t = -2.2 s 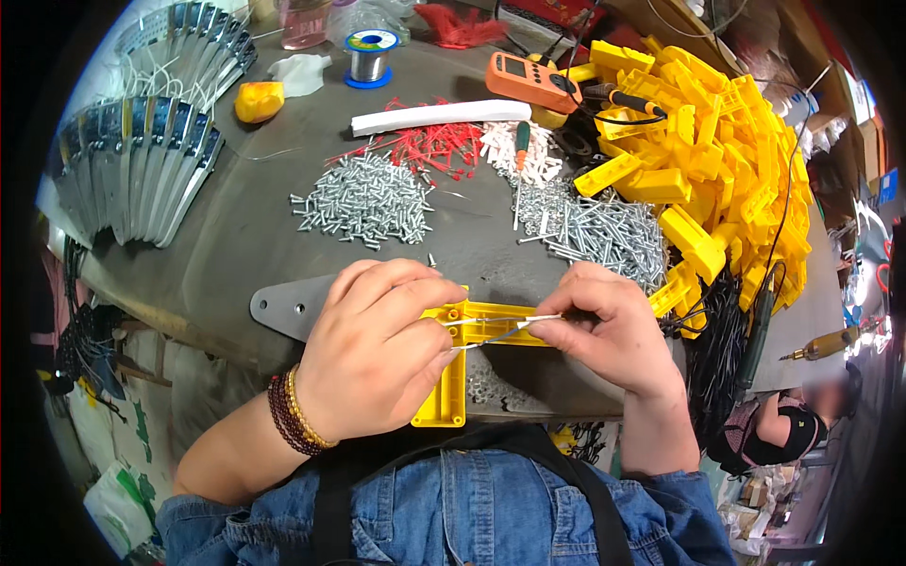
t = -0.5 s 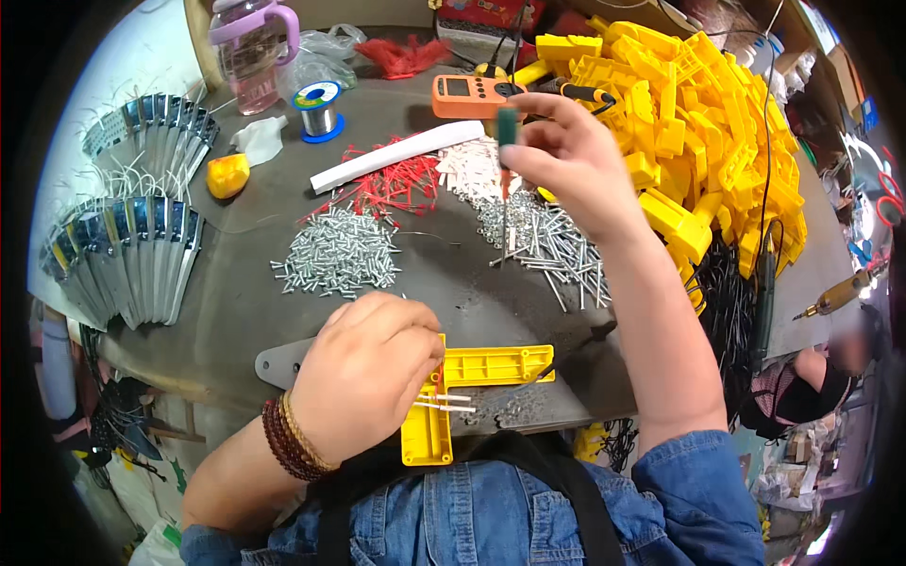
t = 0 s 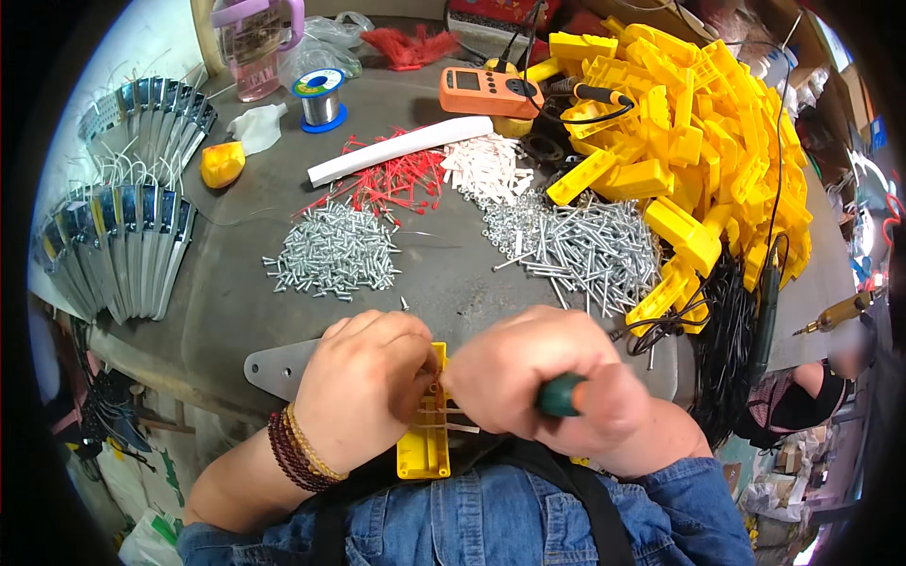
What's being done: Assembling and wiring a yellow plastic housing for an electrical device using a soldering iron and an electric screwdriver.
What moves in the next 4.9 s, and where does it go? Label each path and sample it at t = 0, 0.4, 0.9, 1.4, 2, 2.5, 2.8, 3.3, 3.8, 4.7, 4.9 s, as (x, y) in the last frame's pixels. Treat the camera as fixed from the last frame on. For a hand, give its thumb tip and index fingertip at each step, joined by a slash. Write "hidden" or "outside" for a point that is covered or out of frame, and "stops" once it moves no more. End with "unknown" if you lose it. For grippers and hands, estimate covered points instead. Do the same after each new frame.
yellow housing with metal heating plate: (428, 396) (399, 426) (399, 426) (433, 385) (431, 369) (416, 362) (427, 386) (425, 376) stops
green-handled manual screwdriver: (558, 396) (492, 252) (443, 155) stops
black power cord: (654, 325) (654, 325) (654, 325) (693, 389) (691, 372) (689, 357) (672, 360) (640, 358) (619, 346) stops
left hand: (420, 375)/(420, 364) (459, 472)/(494, 309) (447, 347)/(439, 307) (437, 448)/(421, 441) (425, 400)/(430, 395) (408, 401)/(419, 395) (409, 392)/(417, 366) (403, 392)/(404, 367) (408, 390)/(406, 360) stops
right hand: (657, 363)/(527, 422) (381, 347)/(417, 406) (587, 337)/(571, 264) (528, 396)/(533, 331) (546, 371)/(551, 359) (542, 363)/(550, 352) (541, 362)/(550, 350) (677, 318)/(689, 304) (664, 343)/(690, 303) (664, 332)/(678, 308) (664, 332)/(678, 309)

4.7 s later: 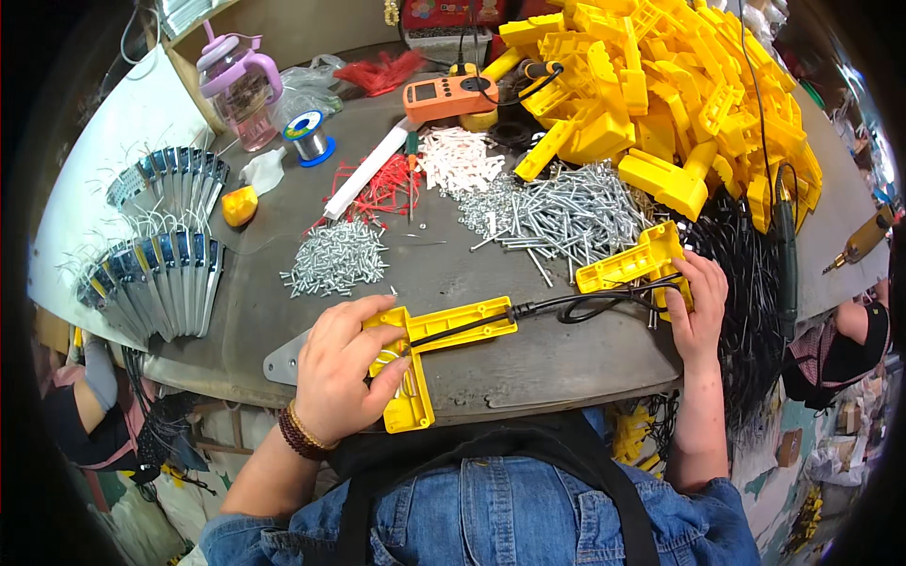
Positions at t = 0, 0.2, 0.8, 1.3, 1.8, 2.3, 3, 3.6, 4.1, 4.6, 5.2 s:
yellow housing with metal heating plate: (402, 351) (402, 351) (408, 350) (406, 351) (403, 348) (404, 350) (397, 361) (416, 344) (364, 349) (370, 346) (393, 345)
yellow housing cover half: (640, 263) (640, 263) (640, 263) (640, 263) (640, 263) (647, 251) (718, 381) (579, 327) (420, 355) (403, 351) (414, 358)
black power cord: (595, 301) (596, 302) (599, 303) (590, 300) (609, 301) (651, 306) stops
left hand: (399, 365)/(394, 336) (398, 364)/(392, 334) (401, 370)/(394, 340) (391, 367)/(392, 340) (391, 363)/(388, 343) (389, 366)/(387, 347) (393, 374)/(395, 336) (410, 364)/(430, 336) (387, 360)/(385, 291) (404, 335)/(392, 299) (396, 331)/(391, 303)
right hand: (668, 289)/(681, 262) (668, 289)/(681, 263) (675, 287)/(683, 263) (689, 284)/(687, 260) (705, 290)/(709, 280) (663, 281)/(684, 237) (734, 403)/(722, 351) (520, 326)/(531, 291) (481, 352)/(462, 301) (475, 351)/(459, 300) (438, 296)/(474, 305)

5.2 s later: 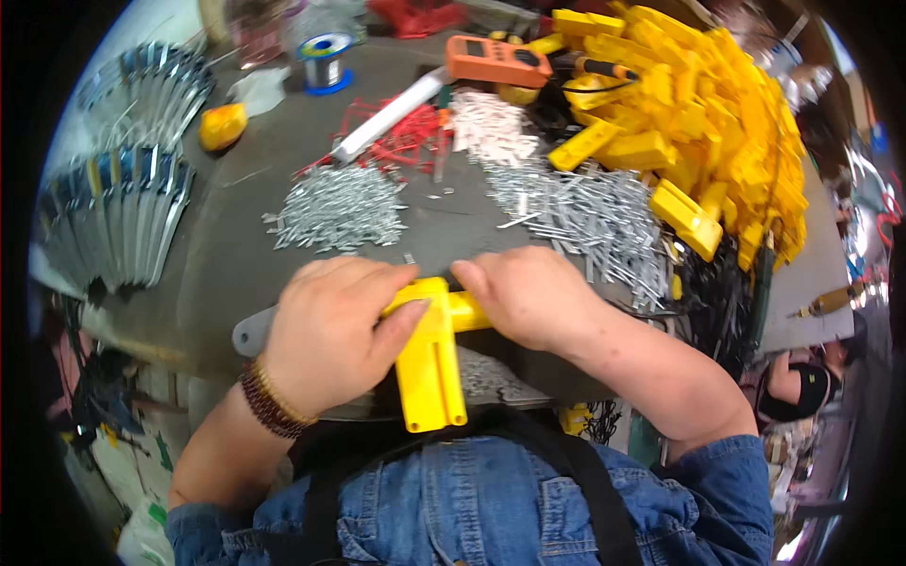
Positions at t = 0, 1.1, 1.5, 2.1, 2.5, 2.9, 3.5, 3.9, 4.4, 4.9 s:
yellow housing with metal heating plate: (403, 325) (342, 318) (343, 314) (319, 340) (319, 340) (306, 335) (310, 325) (380, 342) stops
yellow housing cover half: (430, 342) (481, 335) (489, 334) (450, 393) (450, 393) (438, 391) (427, 384) (424, 349) stops
black power cord: (654, 317) (597, 334) (611, 322) stops
long silver screw: hidden hidden hidden (528, 283) (476, 212) hidden hidden hidden hidden (448, 304)
long silver screw: hidden hidden (643, 255) (555, 278) (468, 343) (461, 356) hidden hidden hidden (458, 350)
left hand: (415, 311)/(409, 276) (482, 351)/(510, 295) (484, 348)/(509, 292) (546, 306)/(532, 283) (473, 254)/(464, 230) (471, 302)/(506, 280) (476, 300)/(509, 272) (485, 296)/(514, 280) (468, 294)/(470, 282) (311, 262)/(304, 253)
right hand: (455, 275)/(482, 289) (638, 317)/(643, 320) (641, 250)/(640, 260) (563, 307)/(551, 310) (499, 354)/(501, 343) (491, 375)/(487, 357) (488, 375)/(466, 351) (567, 273)/(568, 260) (523, 231)/(518, 218) (409, 266)/(404, 251)

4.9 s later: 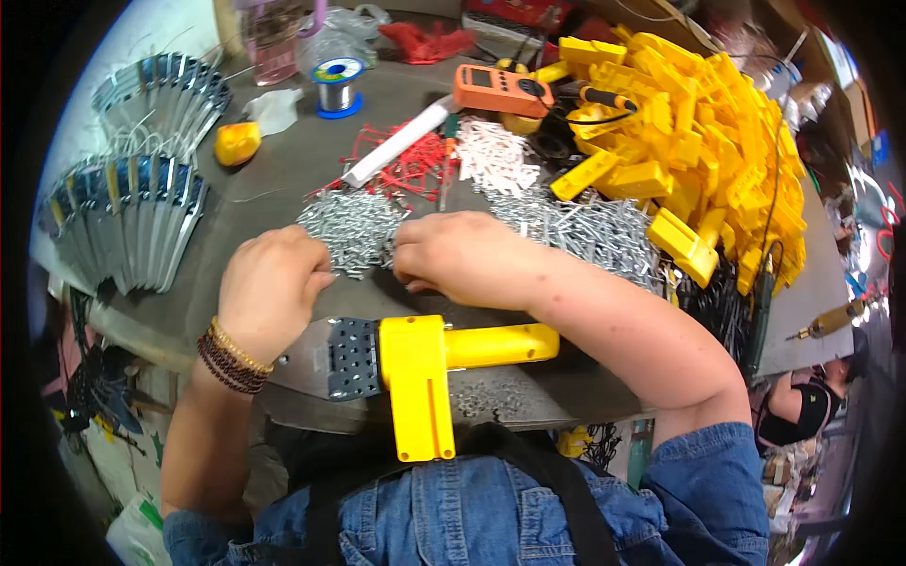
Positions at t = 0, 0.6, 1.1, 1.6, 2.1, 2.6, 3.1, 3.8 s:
dark corded electric screwdriver: (760, 318) (760, 318) (760, 318) (760, 318) (760, 318) (760, 318) (760, 318) (813, 350)
left hand: (320, 279)/(313, 270) (415, 459)/(417, 448) (400, 465)/(403, 446) (356, 268)/(354, 252) (419, 312)/(416, 303) (402, 294)/(398, 286) (375, 245)/(374, 232) (469, 255)/(463, 249)
right hand: (415, 288)/(410, 273) (474, 458)/(460, 445) (469, 463)/(456, 450) (411, 258)/(422, 246) (545, 349)/(544, 337) (534, 358)/(537, 342) (681, 331)/(693, 318) (803, 332)/(811, 324)

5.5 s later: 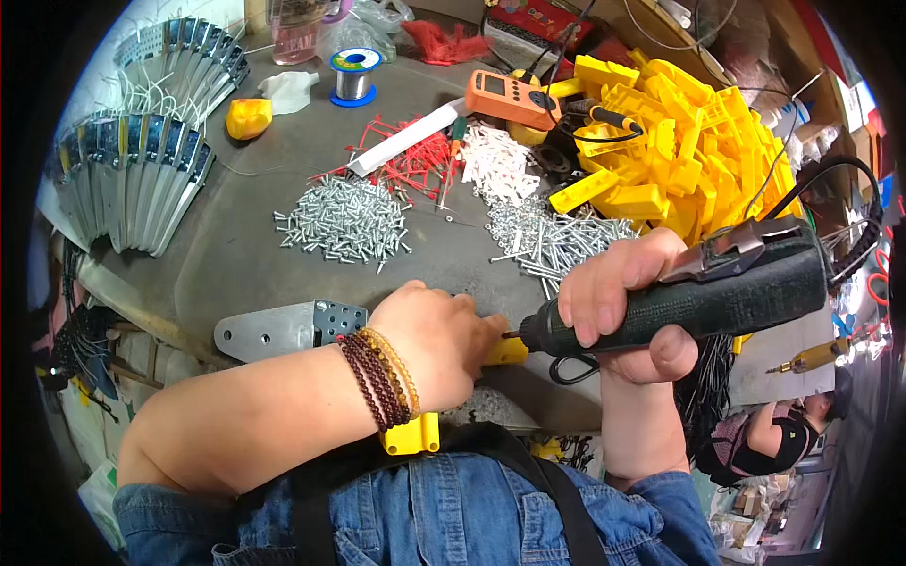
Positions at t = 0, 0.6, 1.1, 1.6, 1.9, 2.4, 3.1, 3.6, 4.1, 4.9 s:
yellow housing with metal heating plate: (347, 325) (367, 305) (382, 286) (394, 286) (383, 286) (430, 359) (427, 366) (410, 370) (392, 368) (400, 366)
yellow housing cover half: (415, 424) (441, 395) (458, 375) (470, 376) (456, 375) (457, 369) (455, 378) (448, 383) (432, 384) (437, 383)
dark corded electric screwdriver: (687, 297) (720, 404) (642, 398) (656, 443) (601, 433) (706, 373) (591, 198) (659, 353) (621, 386) (603, 391)
left hand: (475, 374)/(497, 328) (485, 338)/(488, 305) (506, 312)/(491, 287) (506, 307)/(495, 287) (508, 295)/(494, 286) (448, 349)/(431, 320) (448, 351)/(435, 324) (397, 396)/(433, 328) (393, 391)/(425, 330) (399, 389)/(433, 330)
right hand: (703, 367)/(664, 279) (763, 480)/(725, 427) (627, 473)/(578, 400) (676, 550)/(601, 491) outside/(493, 469) (675, 492)/(652, 359) (601, 334)/(489, 221) (731, 361)/(708, 313) (685, 389)/(678, 352) (670, 411)/(659, 369)

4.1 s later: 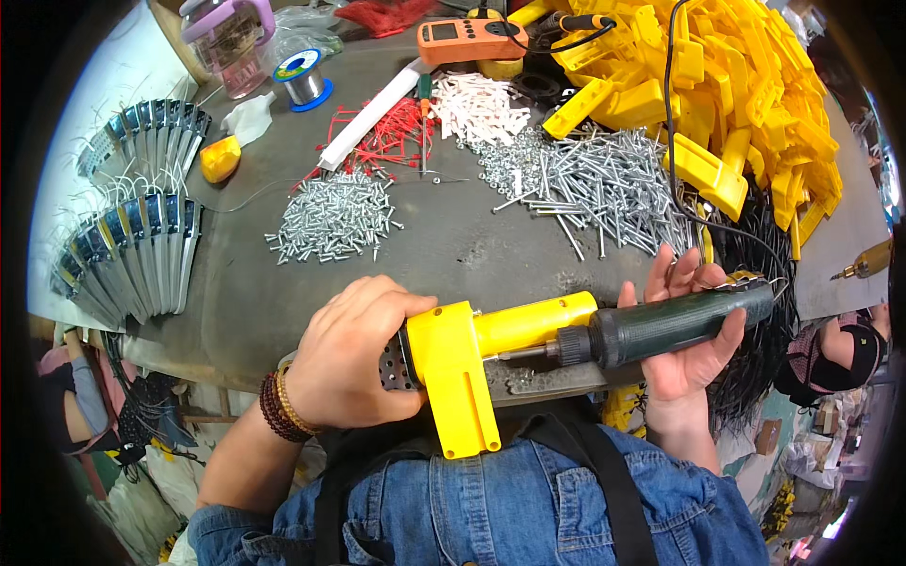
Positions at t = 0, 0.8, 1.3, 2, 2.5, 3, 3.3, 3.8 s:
yellow housing with metal heating plate: (413, 354) (421, 350) (429, 332) (425, 332) (431, 331) (429, 330) (430, 333) (435, 340)
yellow housing cover half: (457, 361) (464, 359) (472, 340) (469, 343) (476, 343) (475, 343) (475, 344) (477, 354)
dark corded electric screwdriver: (665, 325) (646, 335) (656, 323) (649, 320) (654, 320) (654, 322) (654, 325) (664, 343)
left hand: (416, 378)/(429, 309) (421, 375)/(436, 307) (466, 200)/(463, 182) (396, 353)/(396, 346) (410, 369)/(399, 358) (415, 371)/(404, 354) (427, 374)/(407, 360) (430, 377)/(405, 362)
right hand: (741, 318)/(725, 274) (726, 349)/(707, 298) (724, 343)/(703, 271) (723, 325)/(696, 261) (728, 328)/(708, 278) (725, 331)/(706, 280) (726, 340)/(703, 293) (738, 382)/(739, 309)

